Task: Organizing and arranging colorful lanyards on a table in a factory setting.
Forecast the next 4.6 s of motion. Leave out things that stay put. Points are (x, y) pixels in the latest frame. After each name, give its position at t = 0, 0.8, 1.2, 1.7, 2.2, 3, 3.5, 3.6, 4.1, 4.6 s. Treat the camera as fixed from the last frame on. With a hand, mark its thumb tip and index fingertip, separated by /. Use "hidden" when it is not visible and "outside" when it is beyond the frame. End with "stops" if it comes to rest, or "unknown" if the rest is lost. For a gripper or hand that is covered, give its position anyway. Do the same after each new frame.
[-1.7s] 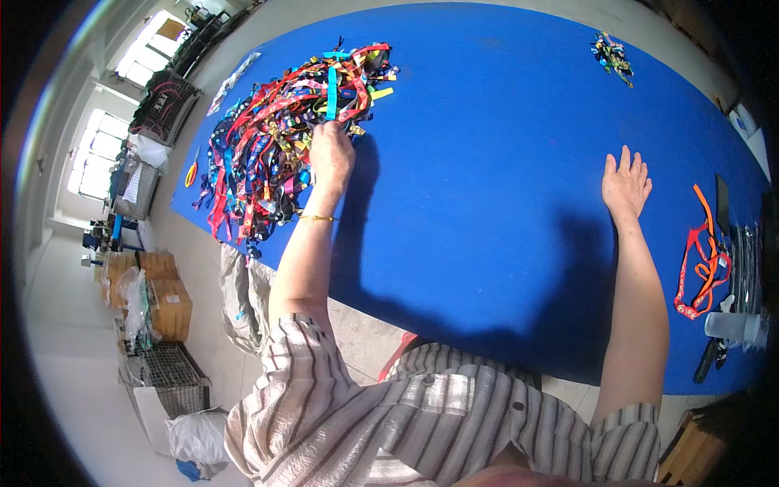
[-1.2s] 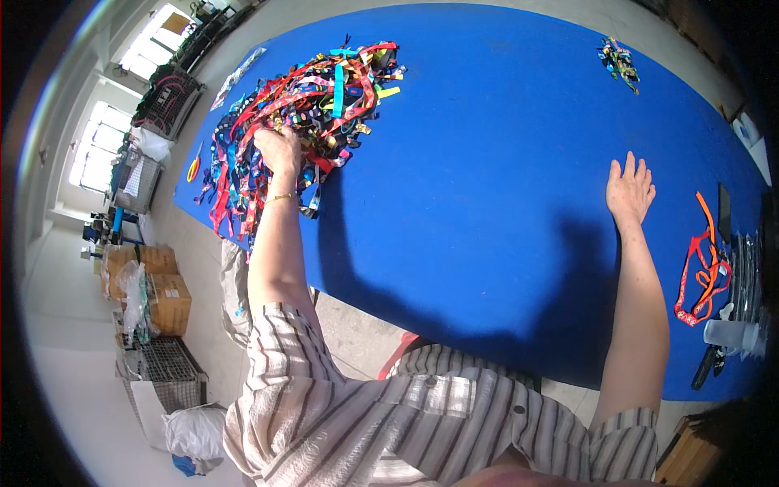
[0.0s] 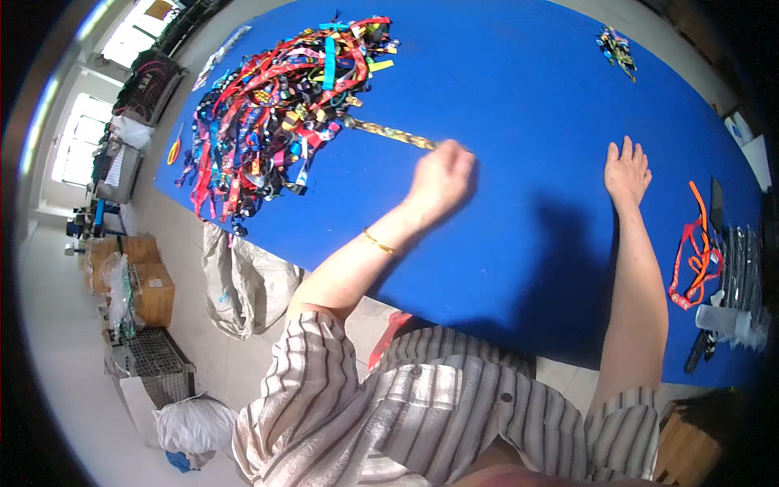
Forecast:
yellow and black patterned ribbon: (411, 139) (497, 176) (497, 179) (575, 194) (589, 197) (598, 167) (591, 166) (588, 169) (606, 177) (573, 194)
left hand: (467, 154)/(460, 158) (553, 211)/(552, 219) (542, 207)/(548, 216) (567, 180)/(566, 189) (565, 199)/(568, 191) (533, 148)/(544, 161) (500, 126)/(513, 133) (509, 129)/(522, 136) (562, 205)/(562, 215) (551, 176)/(551, 181)

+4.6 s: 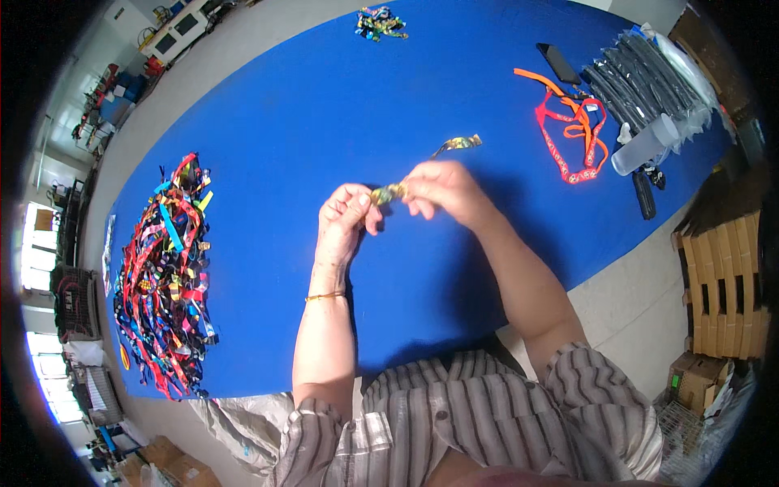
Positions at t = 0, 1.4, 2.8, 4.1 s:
yellow and black patterned ribbon: (392, 192) (393, 185) (409, 175) (365, 192)
left hand: (365, 194)/(371, 196) (384, 191)/(392, 191) (392, 204)/(401, 192) (347, 177)/(358, 184)
right hand: (409, 181)/(407, 197) (401, 187)/(379, 170) (410, 159)/(409, 164) (395, 189)/(392, 198)

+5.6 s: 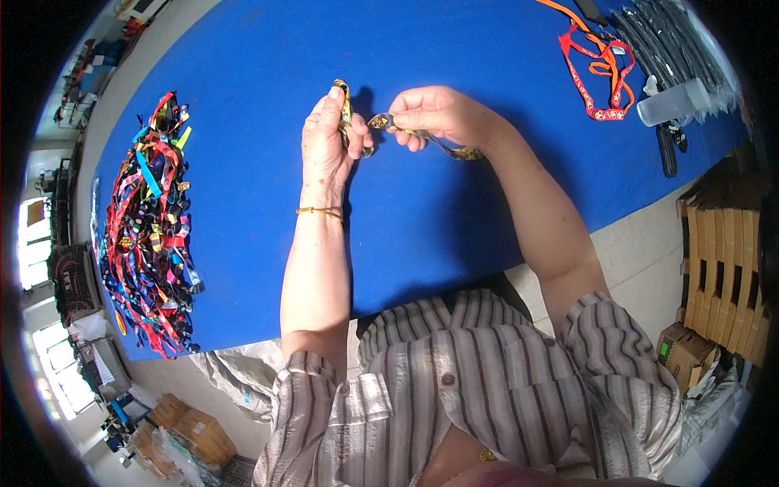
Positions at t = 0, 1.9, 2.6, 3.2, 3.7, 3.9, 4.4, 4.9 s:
yellow and black patterned ribbon: (377, 122) (369, 104) (383, 110) (401, 117) (396, 122) (391, 120) (385, 100) (388, 111)
left hand: (331, 87)/(349, 102) (320, 90)/(338, 95) (332, 93)/(350, 103) (375, 101)/(389, 114) (373, 98)/(385, 112) (368, 94)/(384, 106) (350, 89)/(363, 89) (341, 90)/(361, 100)
right hand: (395, 116)/(392, 130) (399, 111)/(395, 111) (399, 90)/(390, 97) (398, 92)/(386, 93) (391, 100)/(384, 97) (391, 104)/(386, 98) (426, 60)/(416, 60) (409, 72)/(399, 75)

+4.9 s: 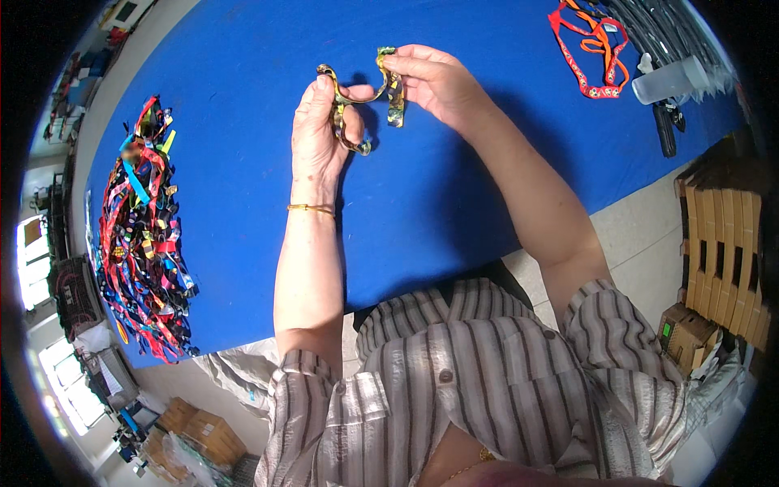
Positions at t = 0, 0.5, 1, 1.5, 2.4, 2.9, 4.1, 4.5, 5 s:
left hand: (320, 79)/(342, 88) (350, 77)/(362, 96) (357, 81)/(373, 96) (332, 81)/(351, 79) (354, 85)/(355, 82) (375, 93)/(374, 87) (355, 90)/(360, 100) (371, 102)/(358, 108) (379, 105)/(362, 107)
right hand: (391, 56)/(381, 59) (376, 76)/(365, 80) (373, 80)/(364, 86) (401, 44)/(387, 49) (377, 74)/(375, 64) (382, 94)/(385, 87) (383, 103)/(379, 95) (383, 107)/(380, 93) (385, 99)/(383, 82)

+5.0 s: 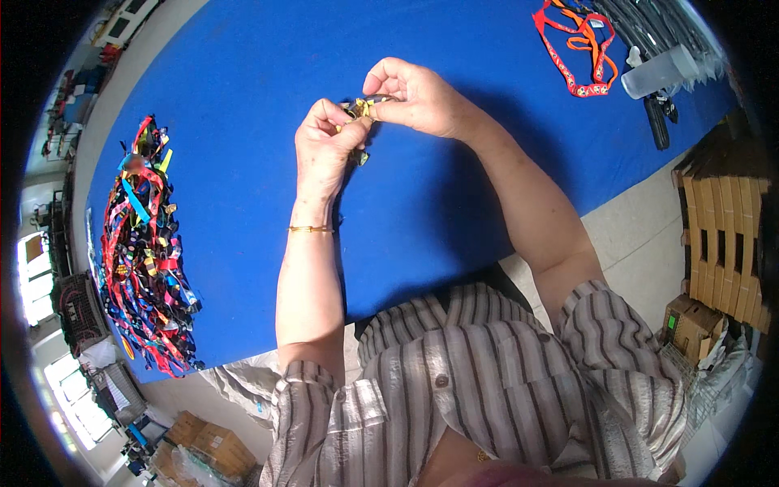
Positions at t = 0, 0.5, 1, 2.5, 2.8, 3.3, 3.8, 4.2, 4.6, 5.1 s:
yellow and black patterned ribbon: (363, 108) (359, 111) (367, 120) (368, 91) (365, 102) (362, 103) (359, 102) (350, 106) (351, 106) (359, 105)
left hand: (367, 120)/(350, 123) (358, 116)/(344, 125) (366, 125)/(357, 129) (355, 105)/(353, 99) (348, 111)/(354, 95) (338, 102)/(325, 86) (359, 109)/(346, 96) (344, 107)/(330, 94) (349, 106)/(336, 92) (357, 111)/(347, 93)
right hand: (372, 114)/(369, 96) (365, 117)/(361, 105) (364, 96)/(374, 114) (375, 72)/(381, 73) (372, 87)/(380, 84) (372, 77)/(377, 79) (367, 83)/(373, 87) (366, 92)/(361, 90) (365, 101)/(363, 98) (379, 84)/(380, 79)

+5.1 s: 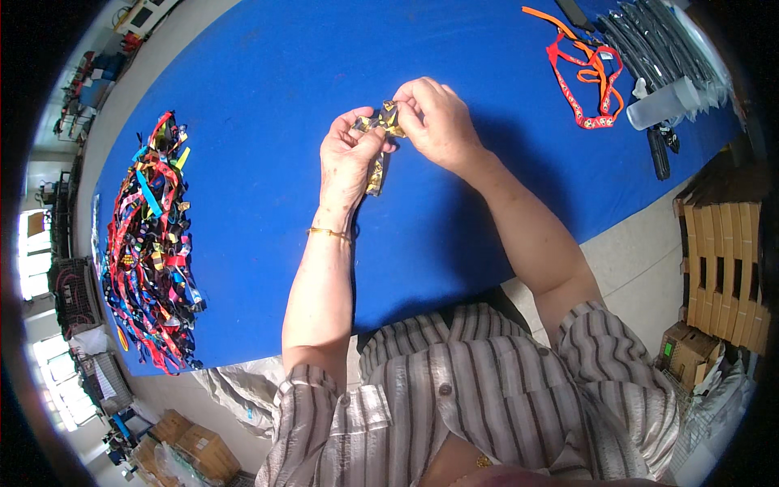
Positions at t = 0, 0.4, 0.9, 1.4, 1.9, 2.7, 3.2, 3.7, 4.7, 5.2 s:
yellow and black patterned ribbon: (382, 124) (377, 122) (369, 121) (372, 125) (396, 142) (385, 127) (384, 125) (386, 130) (383, 126) (379, 125)
left hand: (380, 129)/(371, 112) (373, 124)/(360, 108) (361, 120)/(354, 117) (356, 119)/(351, 118) (399, 136)/(393, 130) (372, 118)/(372, 128) (374, 117)/(377, 122) (381, 121)/(382, 125) (378, 120)/(374, 125) (377, 120)/(375, 122)
right hand: (403, 106)/(405, 101) (403, 97)/(401, 95) (394, 137)/(396, 135) (407, 137)/(403, 139) (392, 125)/(386, 119) (401, 108)/(390, 98) (395, 112)/(390, 112) (394, 109)/(391, 109) (397, 107)/(394, 99) (383, 127)/(376, 119)

